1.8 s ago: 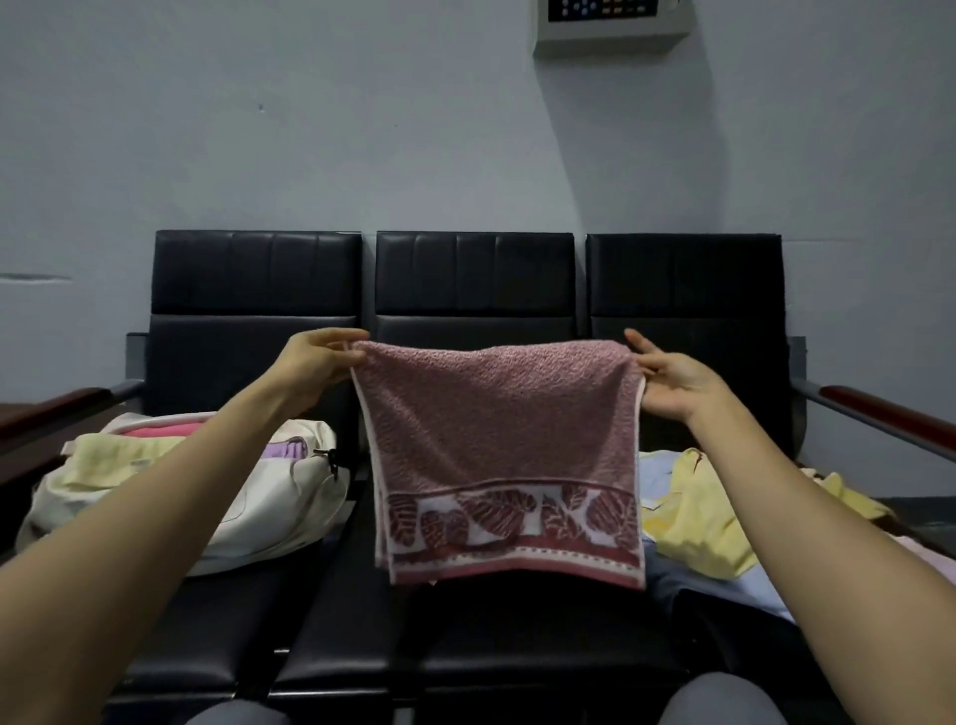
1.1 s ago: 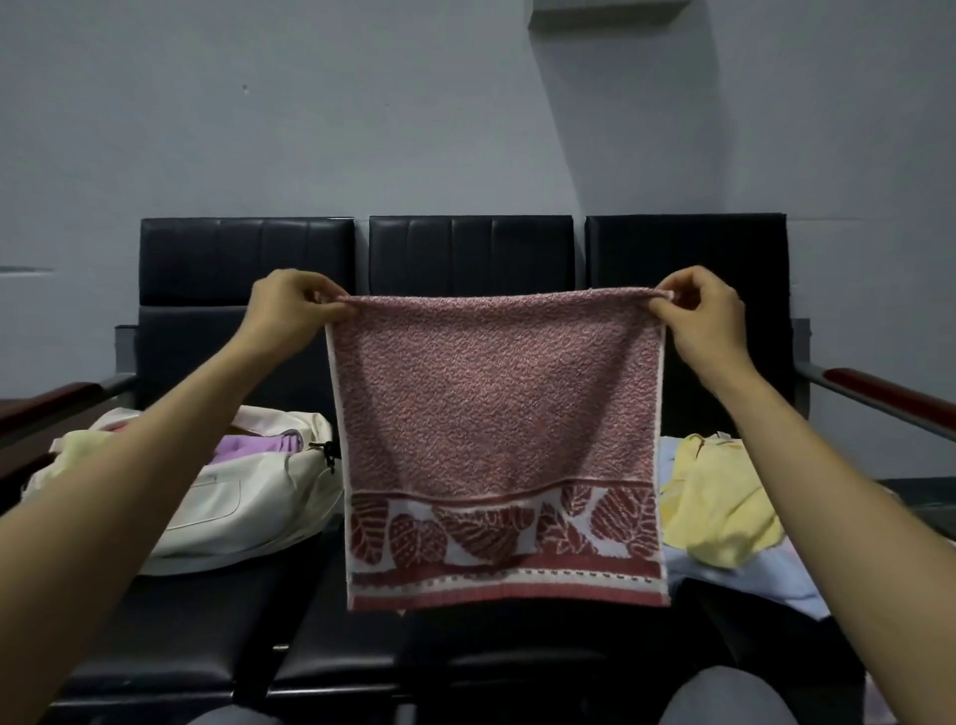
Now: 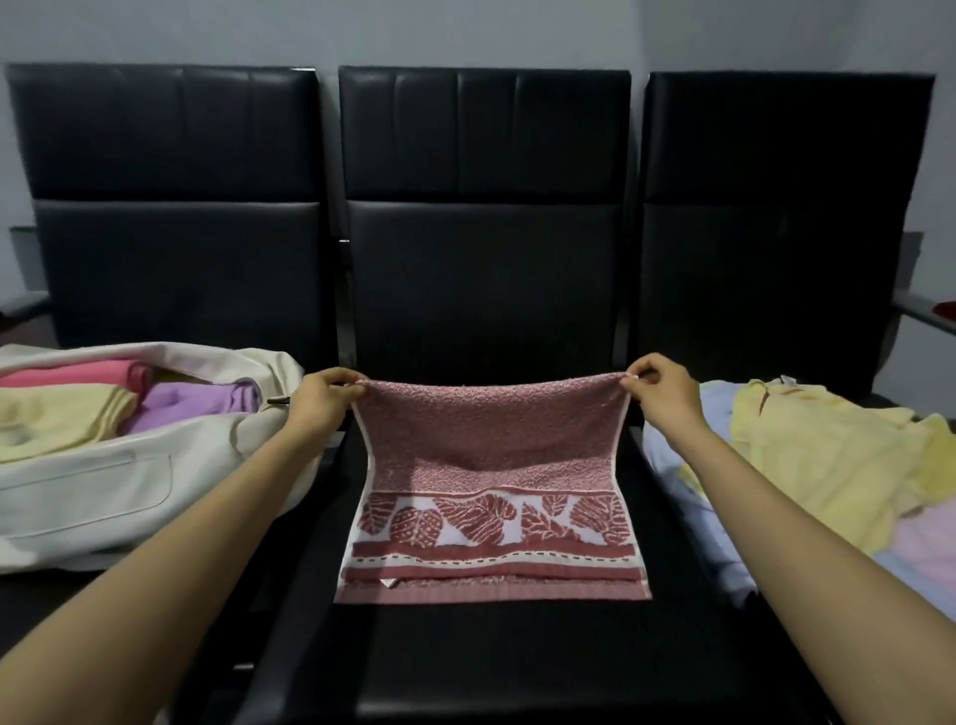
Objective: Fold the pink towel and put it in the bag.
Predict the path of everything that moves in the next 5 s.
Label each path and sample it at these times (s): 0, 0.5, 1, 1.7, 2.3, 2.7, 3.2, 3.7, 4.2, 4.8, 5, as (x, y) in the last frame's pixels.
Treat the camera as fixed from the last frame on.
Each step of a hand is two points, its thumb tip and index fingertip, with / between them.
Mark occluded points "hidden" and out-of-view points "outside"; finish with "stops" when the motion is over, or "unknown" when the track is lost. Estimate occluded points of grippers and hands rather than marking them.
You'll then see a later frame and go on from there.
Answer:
pink towel with leaf pattern: (493, 486) (492, 480) (508, 442) (525, 425) (540, 468) (515, 509) (521, 551) (517, 559) (490, 551) (533, 530) (547, 549)
left hand: (362, 388)/(368, 385) (356, 362)/(358, 358) (268, 239)/(255, 212) (296, 257)/(286, 235) (315, 261)/(310, 275) (377, 403)/(368, 416) (374, 576)/(357, 568) (397, 577)/(355, 565) (386, 521)/(393, 526) (588, 538)/(577, 503) (540, 511)/(535, 499)
right hand: (622, 381)/(625, 381) (641, 360)/(644, 357) (761, 266)/(778, 232) (749, 243)/(776, 215) (737, 246)/(747, 225) (649, 393)/(646, 377) (659, 535)/(660, 524) (615, 561)/(609, 548) (518, 576)/(494, 536) (564, 503)/(550, 514) (561, 514)/(573, 514)

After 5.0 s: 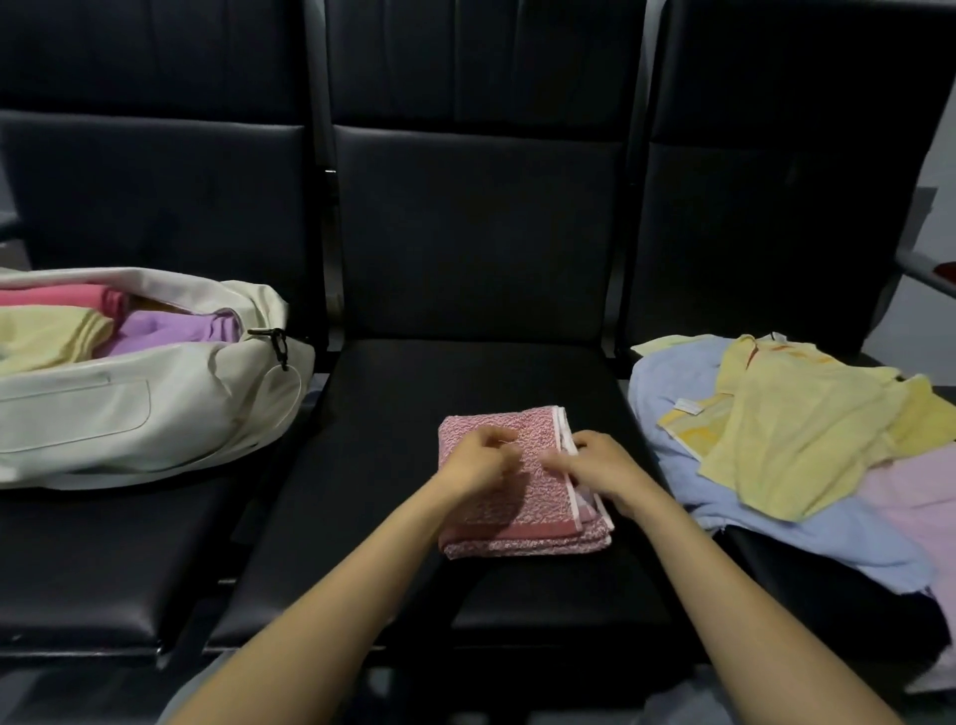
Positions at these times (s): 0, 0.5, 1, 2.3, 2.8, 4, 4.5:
pink towel with leaf pattern: (524, 486) (526, 489) (514, 436) (218, 316) (127, 299) (161, 282) (144, 282)
left hand: (519, 449)/(516, 438) (480, 483)/(464, 482) (465, 424)/(479, 396) (160, 290)/(129, 284) (75, 283)/(39, 282) (121, 274)/(76, 293) (182, 307)/(187, 292)
right hand: (540, 453)/(552, 455) (552, 483)/(565, 474) (561, 421)/(541, 395) (278, 307)/(295, 306) (194, 296)/(199, 298) (219, 243)/(218, 253) (225, 246)/(231, 262)

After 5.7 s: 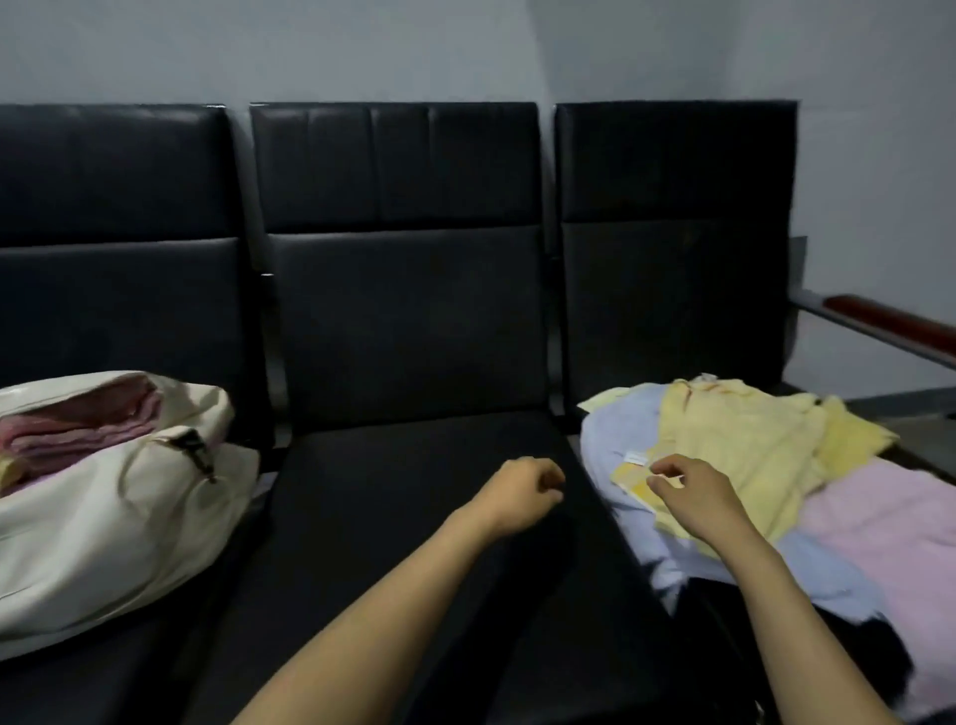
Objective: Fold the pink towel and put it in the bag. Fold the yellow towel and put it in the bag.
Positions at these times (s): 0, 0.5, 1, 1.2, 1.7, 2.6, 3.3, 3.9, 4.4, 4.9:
pale yellow towel with red stripes: (742, 445) (752, 459) (744, 447) (668, 460) (414, 574) (426, 528) (400, 534) (424, 544) (418, 537) (419, 566)
left hand: (557, 491)/(561, 476) (691, 527)/(682, 498) (637, 443)/(647, 453) (562, 435)/(565, 442) (364, 521)/(342, 514) (321, 492)/(311, 513) (353, 564)/(311, 531) (389, 520)/(388, 522) (377, 601)/(362, 533) (377, 629)/(359, 612)
right hand: (649, 482)/(647, 474) (760, 514)/(760, 504) (694, 462)/(690, 442) (669, 485)/(661, 476) (488, 546)/(478, 534) (516, 453)/(517, 468) (449, 524)/(452, 514) (449, 500)/(446, 484) (466, 588)/(466, 549) (483, 616)/(478, 578)

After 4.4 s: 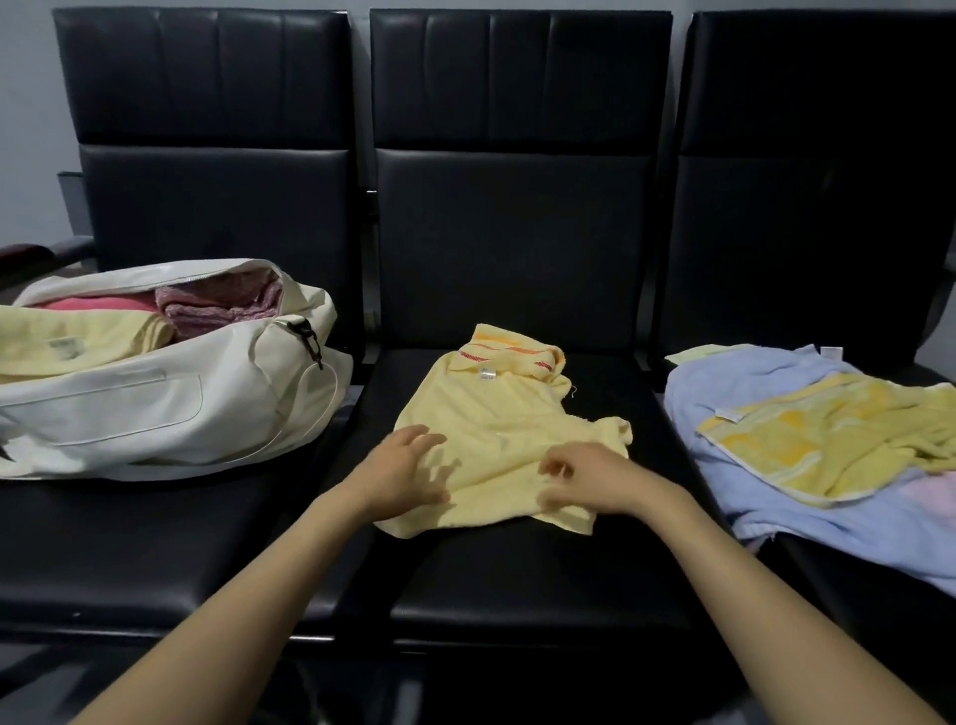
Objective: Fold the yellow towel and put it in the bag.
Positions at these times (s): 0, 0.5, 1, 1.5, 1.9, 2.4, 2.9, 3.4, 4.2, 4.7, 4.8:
pale yellow towel with red stripes: (496, 441) (494, 467) (503, 477) (509, 496) (513, 494) (502, 499) (496, 500) (504, 459) stops
left hand: (452, 492)/(441, 434) (451, 516)/(434, 500) (464, 505)/(450, 484) (479, 459)/(452, 479) (459, 406)/(452, 411) (431, 400)/(439, 404) (412, 439)/(400, 438) (426, 445)/(430, 433) (387, 461)/(377, 465) (393, 438)/(389, 445) (391, 420)/(393, 423)
right hand: (537, 494)/(538, 463) (551, 522)/(547, 491) (561, 518)/(560, 490) (564, 451)/(580, 457) (594, 416)/(600, 417) (560, 440)/(568, 439) (575, 429)/(572, 423) (583, 451)/(577, 439) (613, 452)/(613, 460) (630, 431)/(631, 437) (651, 421)/(647, 433)

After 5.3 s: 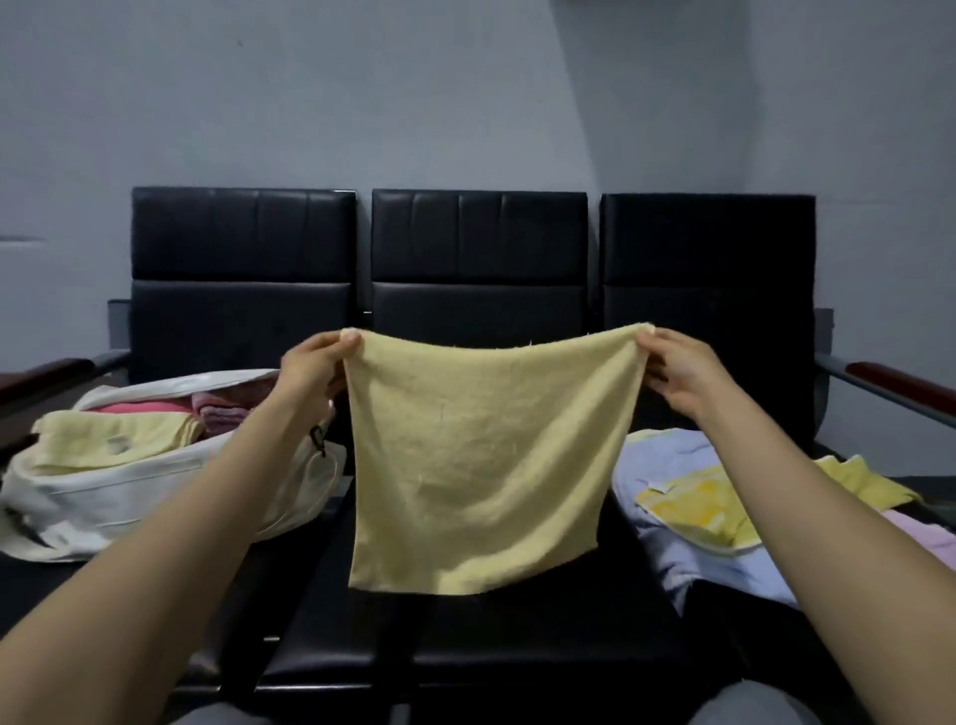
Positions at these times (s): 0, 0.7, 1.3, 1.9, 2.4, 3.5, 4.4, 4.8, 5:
pale yellow towel with red stripes: (481, 460) (505, 408) (484, 513) (481, 526) (479, 533) (485, 552) (499, 553) (487, 514) (483, 509)
left hand: (360, 335)/(364, 339) (331, 279)/(333, 269) (386, 394)/(381, 394) (357, 527)/(350, 532) (386, 535)/(367, 545) (486, 505)/(475, 482) (466, 552)/(445, 545) (461, 502)/(440, 495) (447, 495)/(446, 462)
right hand: (632, 337)/(632, 333) (681, 277)/(679, 272) (589, 406)/(588, 399) (606, 524)/(602, 524) (566, 533)/(562, 535) (501, 510)/(487, 514) (524, 544)/(550, 542) (515, 501)/(534, 477) (517, 479)/(505, 459)

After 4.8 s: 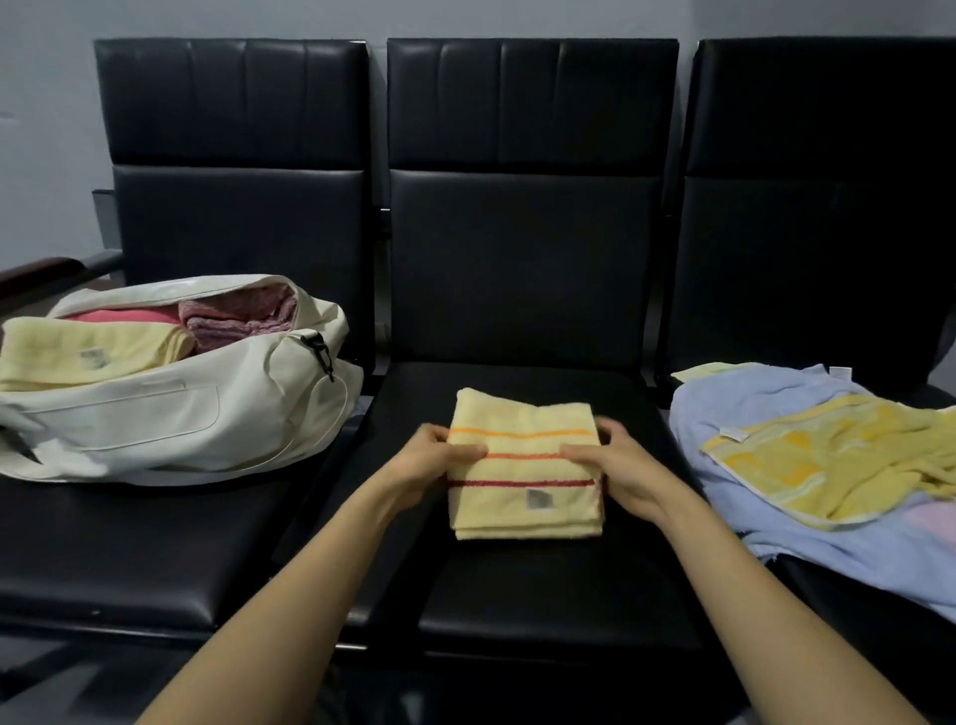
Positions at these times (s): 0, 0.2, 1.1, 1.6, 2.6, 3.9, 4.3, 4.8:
pale yellow towel with red stripes: (524, 466) (520, 464) (456, 410) (237, 281) (228, 308) (228, 308) hidden hidden
darker yellow patterned towel: (839, 454) (839, 454) (839, 454) (839, 454) (839, 454) (839, 454) (887, 439) (893, 435)
left hand: (492, 448)/(467, 436) (475, 440)/(475, 400) (420, 405)/(403, 390) (192, 296)/(186, 275) (207, 312)/(177, 302) (666, 465)/(669, 444) (775, 497)/(771, 466) (756, 453)/(757, 446)
right hand: (557, 450)/(581, 420) (564, 425)/(549, 400) (509, 420)/(519, 396) (309, 296)/(320, 280) (282, 303)/(293, 292) (788, 471)/(782, 451) (833, 497)/(836, 488) (820, 469)/(806, 440)

